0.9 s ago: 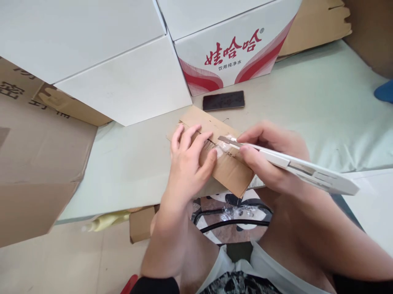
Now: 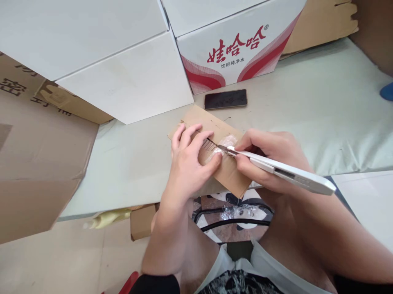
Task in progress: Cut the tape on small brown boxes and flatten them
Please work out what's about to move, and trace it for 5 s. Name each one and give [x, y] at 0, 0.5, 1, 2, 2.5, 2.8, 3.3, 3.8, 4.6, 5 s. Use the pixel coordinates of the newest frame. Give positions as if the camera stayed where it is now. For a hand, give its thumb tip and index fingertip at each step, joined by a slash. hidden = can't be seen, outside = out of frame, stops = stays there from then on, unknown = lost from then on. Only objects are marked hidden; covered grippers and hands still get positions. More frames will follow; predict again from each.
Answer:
small brown box with torn patch: [215, 151] [216, 150] [219, 150] [222, 149] [223, 150] [220, 156] [219, 158] [235, 171] [206, 151] [206, 138]
white utility knife: [278, 169] [274, 170] [338, 157] [262, 133] stops
left hand: [219, 153]/[213, 136] [218, 153]/[213, 135] [217, 153]/[212, 139] [218, 155]/[218, 146] [180, 141]/[177, 135] [182, 149]/[166, 153] [174, 143]/[163, 152] [188, 172]/[192, 139] [148, 134]/[156, 136] [153, 131]/[163, 131]
right hand: [237, 158]/[242, 161] [240, 161]/[242, 162] [285, 148]/[292, 152] [239, 158]/[237, 136] [286, 112]/[266, 130] [282, 111]/[273, 112] [256, 170]/[239, 179] [317, 128]/[286, 152] [271, 119]/[259, 112] [236, 140]/[241, 117]

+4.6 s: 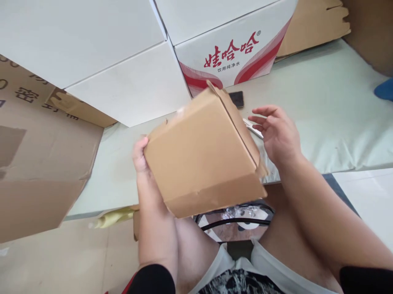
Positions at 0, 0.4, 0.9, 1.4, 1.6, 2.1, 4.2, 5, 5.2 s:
small brown box with torn patch: [204, 151] [206, 139] [201, 134] [207, 129] [193, 140] [203, 152] [308, 28] stops
left hand: [150, 135]/[157, 137] [154, 132]/[164, 133] [145, 132]/[159, 131] [161, 131]/[174, 126] [146, 135]/[161, 129] [150, 137]/[165, 133] [188, 143]/[190, 150] [128, 134]/[129, 138] [81, 111]/[81, 109]
right hand: [265, 120]/[254, 113] [233, 141]/[238, 118] [250, 134]/[246, 128] [213, 159]/[212, 160] [217, 174]/[220, 179] [243, 130]/[239, 123] [278, 64]/[286, 60] [190, 163]/[187, 153] [188, 162]/[186, 153]

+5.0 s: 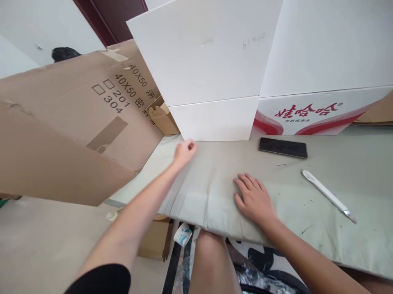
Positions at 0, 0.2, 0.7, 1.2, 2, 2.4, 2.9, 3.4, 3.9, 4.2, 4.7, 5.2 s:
small brown taped box: [163, 117] [163, 117] [166, 123] [178, 167] [278, 191] [282, 211] [302, 214] [300, 209] [292, 218] [258, 191] [260, 169] [288, 187]
left hand: [194, 146]/[194, 150] [169, 120]/[169, 118] [153, 123]/[155, 114] [155, 183]/[142, 191] [230, 185]/[224, 177] [235, 188]/[229, 172] [260, 189]/[253, 182] [279, 204]/[268, 193] [269, 198]/[257, 187] [235, 183]/[226, 176] [227, 185]/[245, 187] [246, 183]/[243, 183]
right hand: [237, 191]/[234, 180] [236, 190]/[233, 180] [237, 190]/[234, 181] [247, 183]/[241, 175] [372, 217]/[374, 242] outside [363, 264]/[331, 223] [319, 227]/[300, 195] [392, 200]/[338, 203] [330, 178]/[306, 183] [346, 229]/[311, 197] [330, 207]/[342, 232]

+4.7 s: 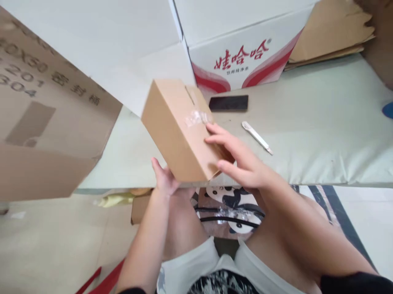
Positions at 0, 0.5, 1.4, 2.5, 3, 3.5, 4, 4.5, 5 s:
white utility knife: [257, 137] [257, 137] [344, 104] [262, 149] [249, 157] [349, 130] [289, 133] stops
small brown taped box: [184, 131] [199, 140] [225, 149] [231, 151] [231, 152] [237, 151] [236, 152] [247, 142] [235, 156]
left hand: [155, 151]/[186, 151] [176, 146]/[176, 146] [208, 116]/[200, 121] [216, 109]/[212, 124] [217, 108]/[212, 124] [215, 106]/[209, 121] [213, 98]/[208, 116] [211, 118]/[208, 129] [211, 189]/[217, 180]
right hand: [214, 162]/[202, 144] [215, 149]/[226, 166] [285, 105]/[291, 108] [235, 146]/[231, 140] [233, 153]/[227, 151] [319, 110]/[288, 105] [258, 136]/[255, 119] [281, 124]/[277, 113] [262, 158]/[253, 160]

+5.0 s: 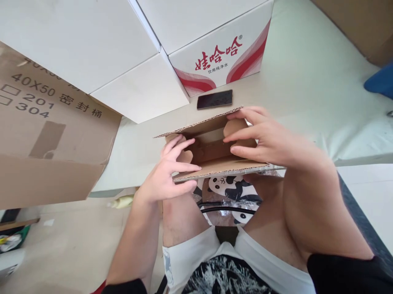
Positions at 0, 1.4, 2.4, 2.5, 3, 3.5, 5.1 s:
small brown taped box: [212, 149] [189, 150] [196, 132] [194, 134] [204, 136] [213, 137] outside
left hand: [195, 180]/[201, 172] [145, 148]/[151, 146] [184, 156]/[158, 142] [182, 154]/[157, 142] [171, 174]/[177, 155] [185, 178]/[187, 166] [181, 130]/[183, 134]
right hand: [232, 148]/[227, 150] [222, 146]/[212, 121] unknown

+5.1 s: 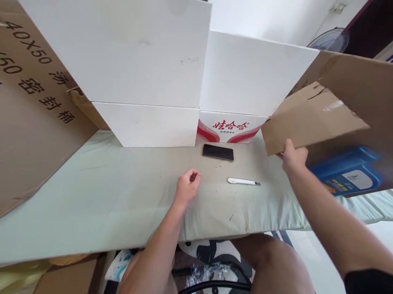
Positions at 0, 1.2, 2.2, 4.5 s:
small brown taped box: [310, 118] hidden [267, 132] [267, 132]
small brown cardboard box: [89, 110] [69, 116] [169, 191] [201, 166]
left hand: [199, 175]/[199, 179] [116, 176]/[119, 179] [86, 176]/[93, 169] [152, 166]/[157, 161]
right hand: [286, 133]/[284, 134] [72, 126]/[75, 120] [207, 195]/[210, 208] [237, 187]/[229, 172]

